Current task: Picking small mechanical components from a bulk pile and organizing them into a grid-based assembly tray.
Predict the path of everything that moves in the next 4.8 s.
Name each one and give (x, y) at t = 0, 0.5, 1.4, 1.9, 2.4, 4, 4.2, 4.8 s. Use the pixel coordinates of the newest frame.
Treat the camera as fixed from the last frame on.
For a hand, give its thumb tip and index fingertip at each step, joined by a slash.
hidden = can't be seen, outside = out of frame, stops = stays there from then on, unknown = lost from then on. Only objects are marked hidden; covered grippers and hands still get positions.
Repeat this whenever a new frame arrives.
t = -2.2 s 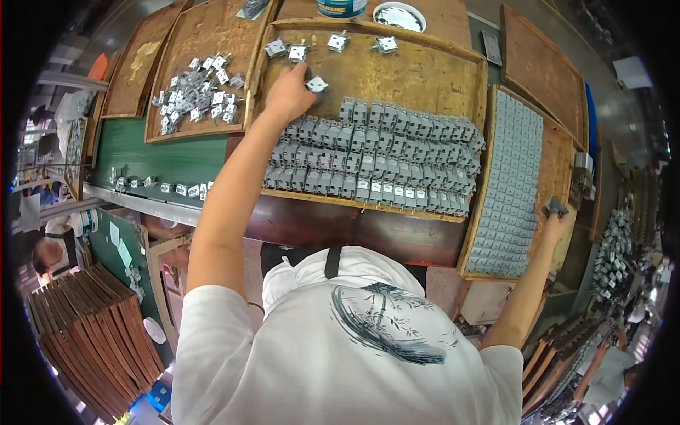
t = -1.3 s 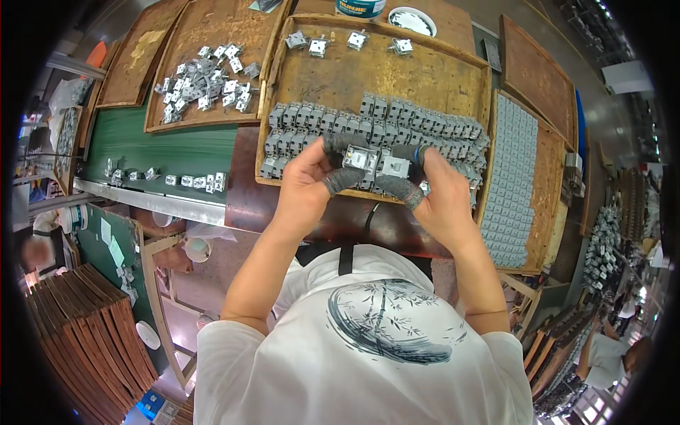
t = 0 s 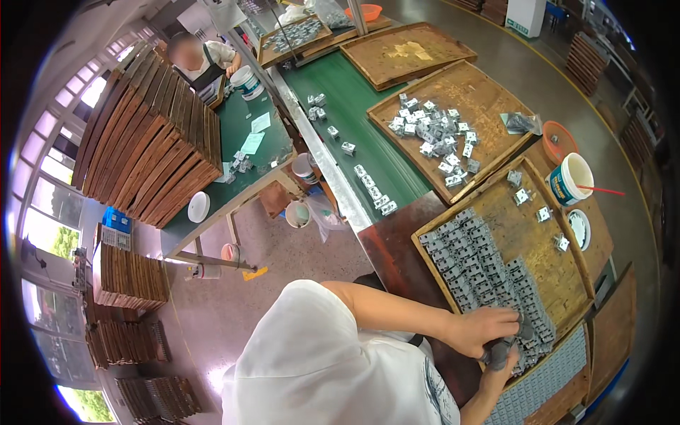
gray plastic cover: hidden hidden hidden hidden hidden (539, 395) (539, 379) (527, 355)
left hand: (483, 352)/(507, 334) (481, 350)/(499, 336) (473, 342)/(493, 323) (492, 246)/(513, 228) (497, 242)/(509, 245) (371, 166)/(362, 164) (371, 164)/(365, 160) (470, 241)/(475, 228)
right hand: (501, 343)/(505, 335) (495, 343)/(494, 341) (490, 331)/(483, 325) (485, 341)/(482, 339) (507, 403)/(502, 401) (542, 391)/(545, 386) (545, 375)/(545, 371) (533, 349)/(542, 340)

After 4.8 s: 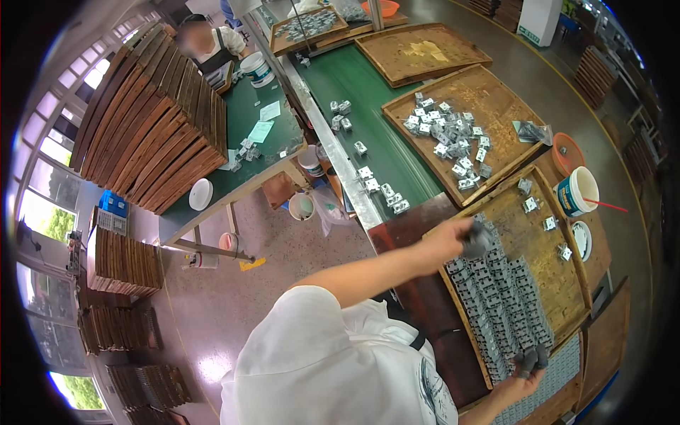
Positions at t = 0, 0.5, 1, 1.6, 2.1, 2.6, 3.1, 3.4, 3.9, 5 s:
metal switch mechanism: (479, 236) (504, 302) (504, 320) (505, 324) (501, 324) (518, 231) (500, 235) hidden hidden hidden
gray plastic cover: (526, 362) (518, 350) (506, 334) (508, 330) (500, 328) (515, 236) (498, 236) hidden hidden hidden
bunch of metal switch mechanisms: (393, 199) (393, 199) (393, 199) (393, 199) (393, 199) hidden hidden hidden (395, 195) (464, 149)
gray plastic cover: hidden hidden hidden hidden hidden hidden outside outside outside (521, 414)
left hand: (483, 249)/(487, 236) (497, 312)/(510, 296) (493, 324)/(515, 313) (488, 335)/(518, 321) (488, 335)/(524, 319) (511, 238)/(528, 224) (502, 236)/(516, 241) (494, 229)/(518, 219) (393, 207)/(401, 183) (472, 169)/(474, 149)
right hand: (532, 357)/(540, 348) (500, 346)/(513, 336) (497, 344)/(513, 339) (499, 340)/(510, 338) (488, 329)/(495, 325) (503, 374)/(504, 370) outside outside outside (528, 414)/(531, 412)

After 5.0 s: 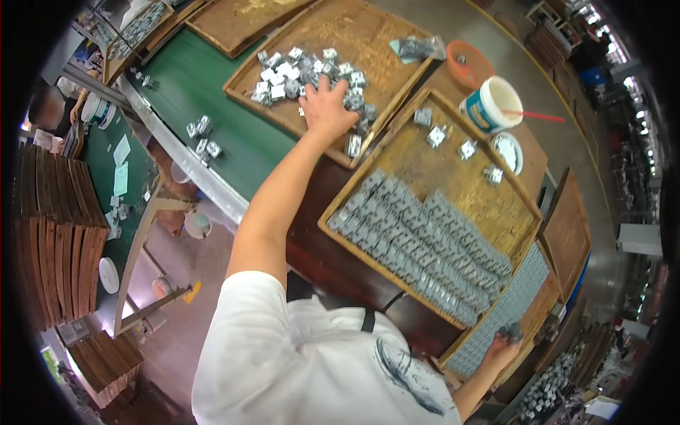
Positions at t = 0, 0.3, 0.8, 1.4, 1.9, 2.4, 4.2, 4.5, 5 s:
metal switch mechanism: (212, 150) (212, 150) (208, 150) (291, 101) hidden hidden hidden hidden hidden
metal switch mechanism: hidden hidden hidden hidden (281, 100) (338, 137) (433, 281) (431, 286) (439, 261)
gray plastic cover: (508, 333) (510, 322) (497, 299) (483, 305) (466, 303) (457, 307) (439, 287) (434, 295) (437, 268)
left hand: (349, 113)/(345, 89) (351, 112)/(345, 81) (218, 149)/(201, 138) (298, 111)/(291, 94) (287, 108)/(278, 99) (337, 143)/(328, 125) (415, 300)/(444, 272) (418, 301)/(449, 273) (425, 266)/(456, 252)
right hand: (515, 331)/(517, 327) (515, 320)/(517, 313) (505, 297)/(504, 283) (485, 304)/(490, 292) (468, 301)/(473, 290) (457, 304)/(464, 291) (431, 295)/(445, 294) (427, 301)/(442, 296) (445, 309)/(451, 294)

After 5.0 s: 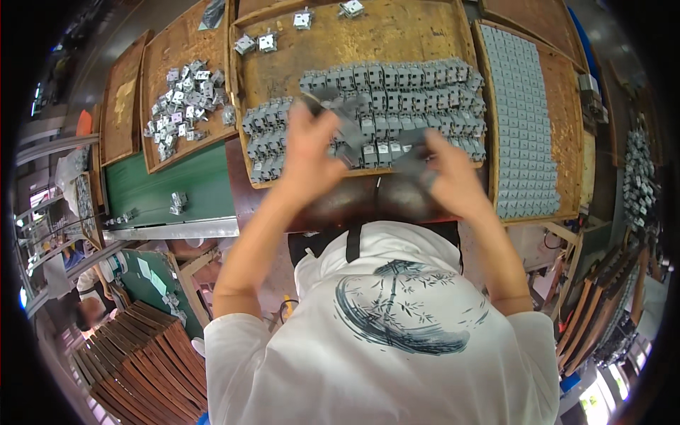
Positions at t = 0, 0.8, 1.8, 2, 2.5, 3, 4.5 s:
metal switch mechanism: (348, 125) (276, 78) hidden hidden hidden hidden hidden
gray plastic cover: (354, 134) (276, 83) hidden hidden hidden hidden hidden
metal switch mechanism: (178, 199) hidden (189, 176) (229, 149) (323, 156) (331, 164) (378, 150)
gray plastic cover: hidden (554, 168) (517, 134) (484, 136) (449, 156) (421, 168) (392, 153)
left hand: (346, 142)/(353, 103) (277, 92)/(288, 64) (184, 184)/(179, 180) (212, 166)/(211, 159) (284, 171)/(293, 137) (317, 186)/(307, 140) (366, 180)/(366, 136)
right hand: (409, 164)/(412, 143) (555, 176)/(559, 168) (515, 130)/(515, 114) (483, 131)/(481, 112) (449, 154)/(444, 136) (415, 171)/(411, 147) (394, 167)/(403, 151)

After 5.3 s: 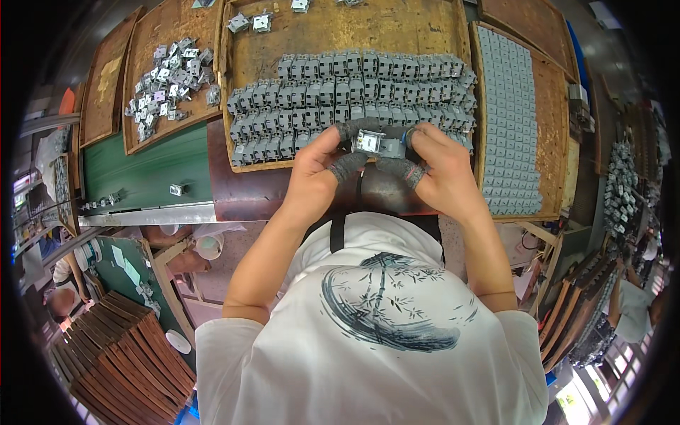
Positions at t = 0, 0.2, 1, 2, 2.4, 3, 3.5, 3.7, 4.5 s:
metal switch mechanism: (369, 141) (375, 145) (364, 141) (252, 57) hidden hidden hidden hidden hidden
gray plastic cover: (392, 148) (397, 149) (371, 146) (253, 62) hidden hidden hidden hidden hidden
metal switch mechanism: (177, 189) (177, 189) (177, 189) hidden hidden (192, 187) (298, 140) (326, 137) (363, 139)
gray plastic cover: hidden hidden hidden (553, 210) (533, 177) (557, 172) (436, 142) (393, 136) (387, 143)
left hand: (362, 162)/(370, 132) (366, 160)/(375, 132) (377, 170)/(371, 117) (241, 71)/(260, 51) (229, 117)/(225, 83) (191, 183)/(184, 185) (296, 152)/(286, 124) (328, 158)/(319, 119) (361, 161)/(364, 127)
right hand: (399, 162)/(409, 151) (407, 164)/(413, 151) (365, 163)/(373, 139) (551, 207)/(551, 202) (534, 179)/(536, 172) (551, 167)/(553, 159) (433, 139)/(433, 121) (393, 146)/(397, 114) (392, 160)/(402, 143)

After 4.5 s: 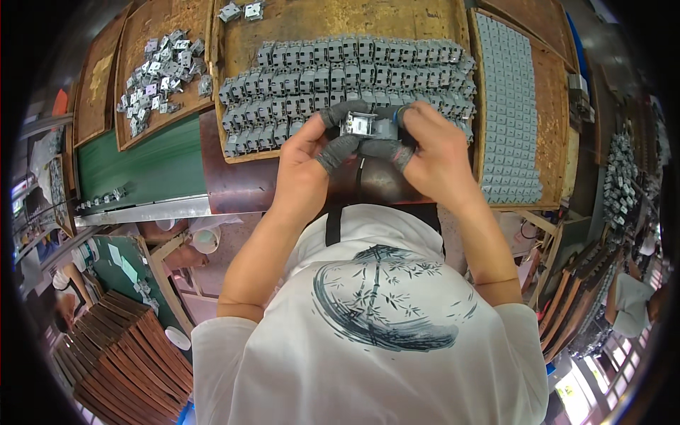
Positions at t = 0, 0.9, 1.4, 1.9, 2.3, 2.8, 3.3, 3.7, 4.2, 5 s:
metal switch mechanism: (359, 124) (364, 129) (248, 50) (243, 48) hidden hidden hidden hidden hidden hidden
gray plastic cover: (385, 129) (362, 138) (236, 61) (225, 58) hidden hidden hidden hidden hidden hidden
metal switch mechanism: (231, 12) (231, 12) (231, 12) (231, 12) (231, 12) (223, 41) (218, 75) (243, 128) (270, 131) (327, 131)
gray plastic cover: hidden hidden hidden hidden (540, 193) (550, 168) (455, 99) (397, 112) (340, 122) (355, 132)
left hand: (357, 147)/(360, 112) (356, 155)/(366, 104) (226, 65)/(245, 41) (218, 70)/(236, 42) (214, 40)/(212, 22) (244, 20)/(241, 18) (221, 100)/(215, 74) (247, 136)/(251, 116) (284, 150)/(272, 114) (318, 153)/(327, 116)
right hand: (390, 146)/(400, 128) (353, 156)/(364, 123) (532, 171)/(531, 163) (532, 193)/(539, 185) (537, 195)/(546, 186) (555, 168)/(552, 157) (451, 93)/(447, 76) (390, 105)/(384, 89) (347, 139)/(356, 115) (374, 144)/(376, 128)

